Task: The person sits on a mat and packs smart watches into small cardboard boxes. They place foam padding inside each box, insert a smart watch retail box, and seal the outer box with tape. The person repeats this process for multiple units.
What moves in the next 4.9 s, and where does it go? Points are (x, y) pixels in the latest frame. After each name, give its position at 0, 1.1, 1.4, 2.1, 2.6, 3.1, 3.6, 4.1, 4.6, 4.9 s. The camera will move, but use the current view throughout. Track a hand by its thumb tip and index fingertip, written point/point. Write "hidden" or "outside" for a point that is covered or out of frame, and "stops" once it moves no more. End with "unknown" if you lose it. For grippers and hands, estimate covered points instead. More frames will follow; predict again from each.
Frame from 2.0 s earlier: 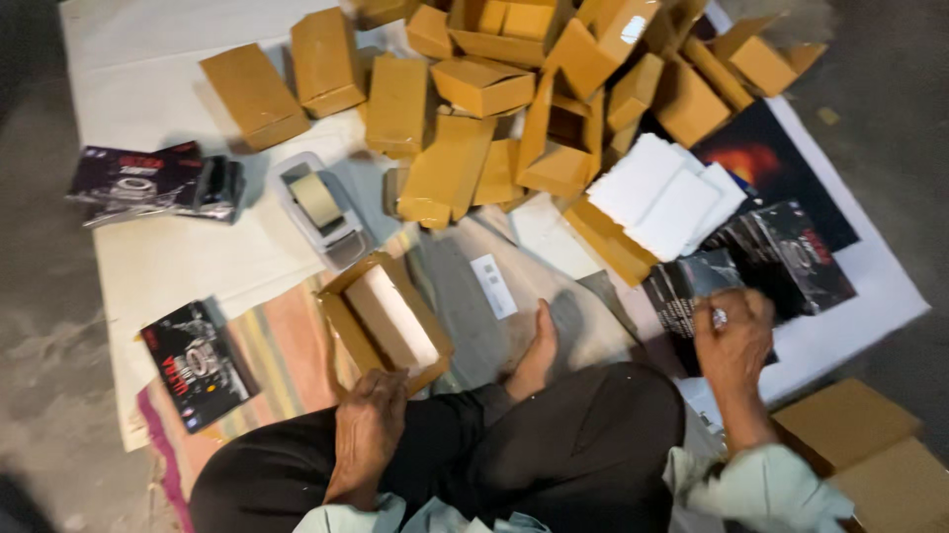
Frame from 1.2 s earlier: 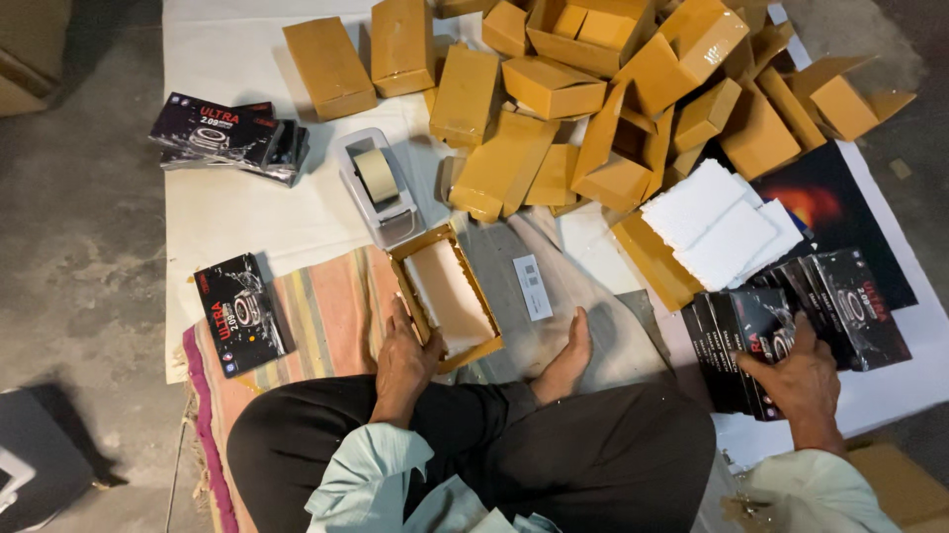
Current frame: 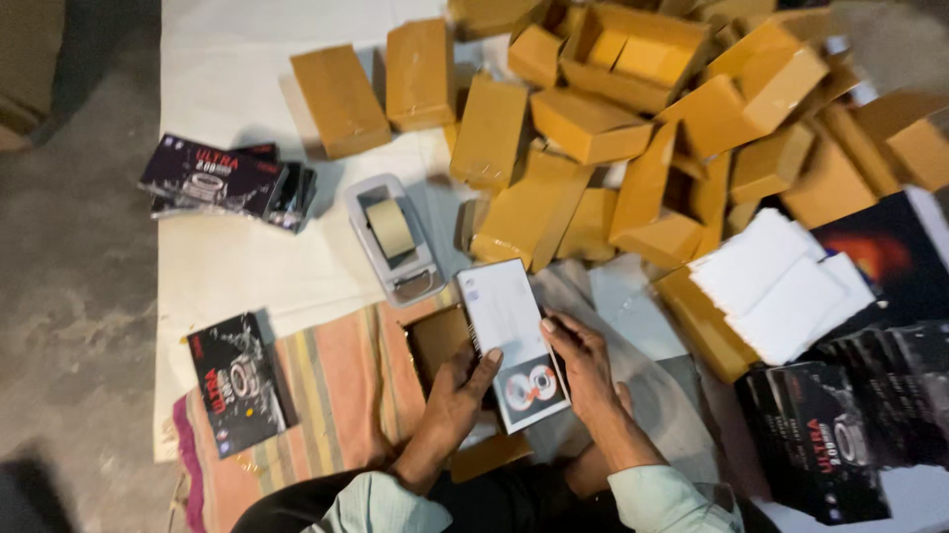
black ULTRA smart watch box lid: (512, 345) (511, 349) (505, 355) (502, 359) (503, 370) (511, 355) (514, 361) (521, 356) (506, 352) (494, 355)
white watch box tray with orange strap and charger: (512, 345) (510, 351) (510, 355) (504, 365) (503, 371) (519, 362) (516, 367) (522, 363) (506, 359) (486, 358)
left hand: (498, 353)/(499, 348) (473, 351)/(473, 340) (482, 362)/(480, 344) (512, 382)/(479, 335) (513, 366)/(460, 316) (536, 411)/(475, 325) (526, 422)/(482, 335) (526, 412)/(493, 335) (507, 399)/(503, 368) (474, 363)/(470, 348)
right hand: (549, 330)/(535, 320) (541, 357)/(536, 330) (527, 358)/(533, 330) (507, 400)/(527, 317) (516, 392)/(505, 325) (530, 377)/(509, 329) (525, 380)/(511, 331) (531, 377)/(516, 324) (512, 374)/(531, 315) (517, 364)/(513, 342)

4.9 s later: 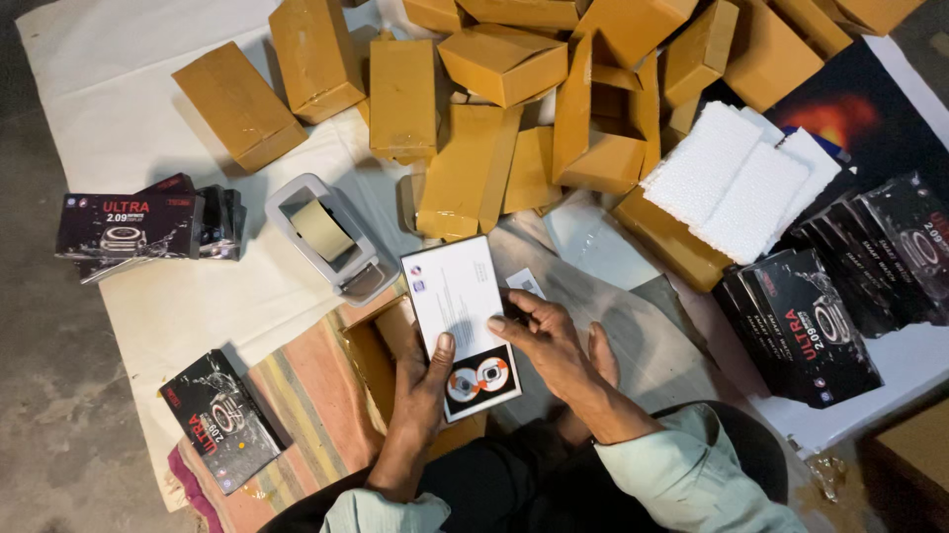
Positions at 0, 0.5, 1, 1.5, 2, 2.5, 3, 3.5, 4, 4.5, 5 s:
black ULTRA smart watch box lid: (460, 329) (471, 371) (447, 366) (452, 370) (523, 321) (477, 355) (467, 359) (461, 356) (468, 336) (467, 345) (473, 350)
white watch box tray with orange strap and charger: (461, 329) (486, 370) (457, 366) (464, 370) (476, 363) (488, 356) (479, 360) (469, 356) (473, 336) (481, 342) (484, 351)
left hand: (446, 339)/(446, 320) (462, 373)/(465, 316) (437, 342)/(446, 328) (435, 353)/(463, 339) (500, 359)/(447, 295) (492, 374)/(473, 386) (478, 372)/(466, 372) (457, 363)/(455, 378) (458, 377)/(465, 376) (475, 383)/(471, 374) (489, 379)/(464, 330)
right hand: (493, 328)/(486, 304) (491, 383)/(494, 305) (461, 378)/(457, 313) (468, 379)/(463, 313) (533, 300)/(504, 294) (490, 339)/(487, 295) (479, 363)/(474, 306) (479, 400)/(484, 305) (490, 336)/(497, 280) (478, 371)/(496, 293) (494, 378)/(499, 287)

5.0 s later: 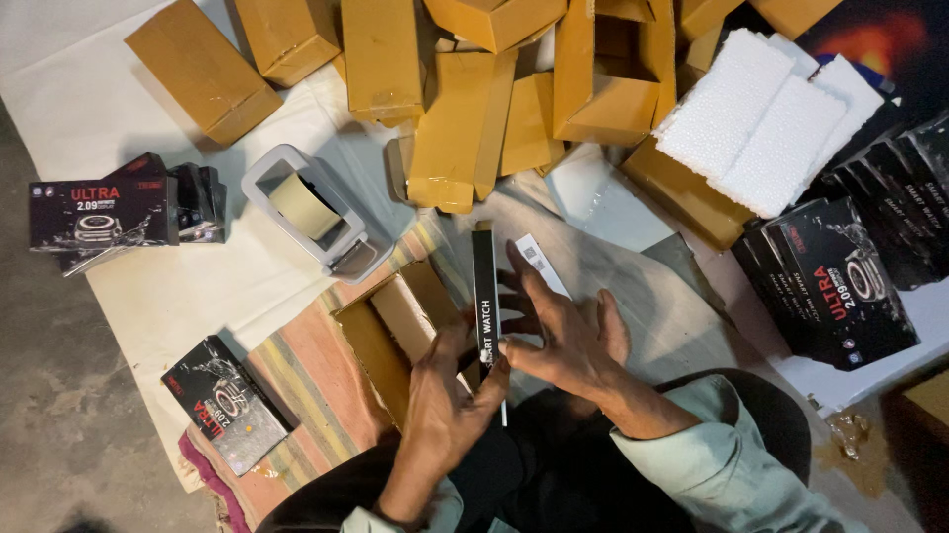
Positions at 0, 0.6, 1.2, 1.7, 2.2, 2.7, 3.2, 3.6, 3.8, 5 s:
black ULTRA smart watch box lid: (485, 323) (478, 322) (455, 344) (449, 344) (448, 361) (467, 398) (441, 389) (409, 382) (421, 362) (487, 333)
white watch box tray with orange strap and charger: (497, 323) (493, 322) (475, 352) (474, 351) (474, 363) (495, 398) (490, 362) (502, 334) (509, 321) (586, 297)
white paper slip with QR codes: hidden hidden hidden hidden hidden hidden (450, 355) (461, 328) (468, 316) (559, 292)
left hand: (503, 354)/(474, 301) (494, 353)/(454, 285) (468, 322)/(412, 274) (455, 311)/(392, 266) (450, 318)/(377, 277) (455, 322)/(429, 297) (404, 316)/(407, 290) (348, 300)/(402, 270) (377, 320)/(433, 301) (463, 305)/(471, 290)
right hand: (508, 352)/(512, 252) (503, 349)/(482, 256) (478, 369)/(455, 289) (473, 362)/(443, 301) (476, 364)/(440, 318) (480, 361)/(446, 309) (506, 321)/(470, 339) (526, 286)/(492, 289) (533, 271)/(495, 275) (602, 234)/(596, 204)

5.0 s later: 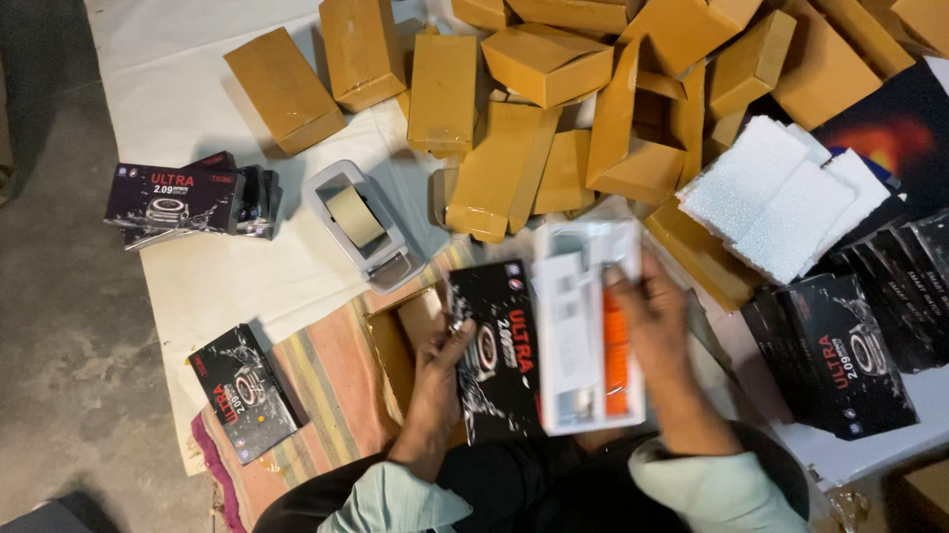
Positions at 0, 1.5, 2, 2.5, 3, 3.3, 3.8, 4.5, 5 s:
black ULTRA smart watch box lid: (494, 352) (466, 368) (443, 359) (407, 353) (395, 350) (447, 369) (459, 340) (476, 302) (476, 303)
white watch box tray with orange strap and charger: (590, 326) (508, 338) (478, 325) (436, 311) (422, 300) (489, 335) (511, 363) (501, 395) (514, 394)
smart watch body: hidden (466, 292) (432, 282) (383, 275) (363, 267) (443, 281) (465, 305) (486, 324) (496, 321)
white paper slip with QR codes: (566, 318) (553, 311) (553, 311) (542, 311) (532, 347) hidden hidden hidden hidden
left hand: (475, 323)/(483, 312) (446, 326)/(458, 318) (420, 322)/(433, 323) (379, 318)/(390, 299) (362, 309)/(377, 292) (426, 315)/(440, 306) (446, 339)/(500, 321) (452, 340)/(513, 330) (465, 341)/(525, 336)
right hand: (611, 270)/(607, 244) (603, 281)/(611, 275) (578, 275)/(588, 274) (549, 317)/(553, 313) (604, 287)/(593, 279) (538, 331)/(530, 292) (539, 340)/(539, 315) (515, 409)/(522, 362) (511, 385)/(518, 359)

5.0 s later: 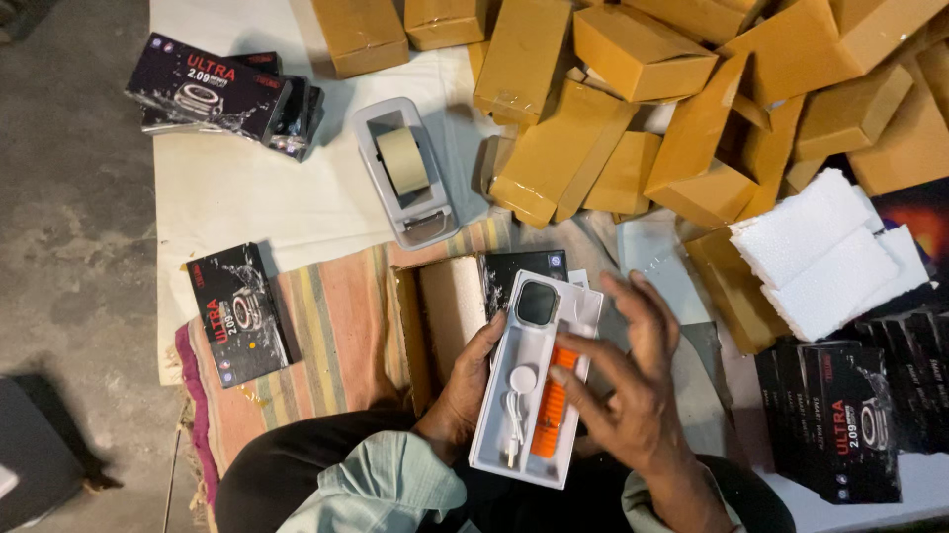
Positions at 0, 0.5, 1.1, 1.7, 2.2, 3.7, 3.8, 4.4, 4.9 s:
black ULTRA smart watch box lid: (519, 278) (502, 276) (549, 306) (539, 311) (543, 315) (546, 326) stops
white watch box tray with orange strap and charger: (537, 379) (530, 376) (550, 411) (553, 416) (550, 419) (555, 434) stops
smart watch body: (535, 302) (525, 300) (569, 335) (576, 328) (586, 329) (598, 338) (587, 334) (564, 344) (568, 358)
left hand: (499, 314)/(560, 324) (491, 318)/(546, 318) (532, 346)/(580, 367) (538, 351)/(574, 366) (534, 351)/(575, 366) (542, 364)/(588, 383) (543, 363)/(587, 379) (538, 365)/(574, 384) (532, 366)/(578, 383)
right hand: (552, 370)/(568, 346) (516, 395)/(551, 383) (560, 361)/(586, 315) (595, 318)/(592, 296) (604, 319)/(605, 295) (622, 332)/(640, 301) (607, 333)/(631, 299) (538, 382)/(549, 337) (578, 358)/(604, 304)

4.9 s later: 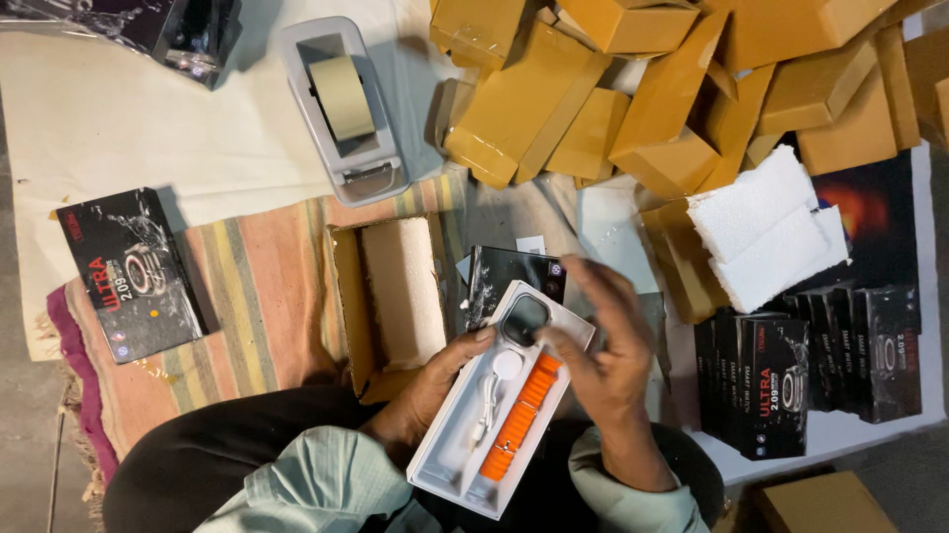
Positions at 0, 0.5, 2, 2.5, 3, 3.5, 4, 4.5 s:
black ULTRA smart watch box lid: (507, 281) (490, 257) (500, 270) (502, 270) (509, 244) (506, 254) (497, 256) (502, 262)
white watch box tray with orange strap and charger: (501, 400) (492, 366) (496, 382) (493, 382) (501, 360) (501, 370) (494, 365) (492, 372)
smart watch body: (525, 320) (502, 291) (515, 304) (511, 309) (514, 288) (512, 291) (508, 291) (526, 296)
left hand: (487, 328)/(534, 346) (466, 302)/(519, 313) (474, 319)/(518, 324) (477, 320)/(524, 324) (479, 299)/(526, 315) (474, 303)/(521, 312) (474, 303)/(518, 314) (488, 306)/(517, 328)
right hand: (543, 326)/(576, 268) (613, 305)/(613, 259) (513, 323)/(611, 241) (561, 297)/(620, 240) (776, 268)/(679, 201) (661, 292)/(659, 279) (619, 280)/(624, 284) (514, 320)/(536, 264)

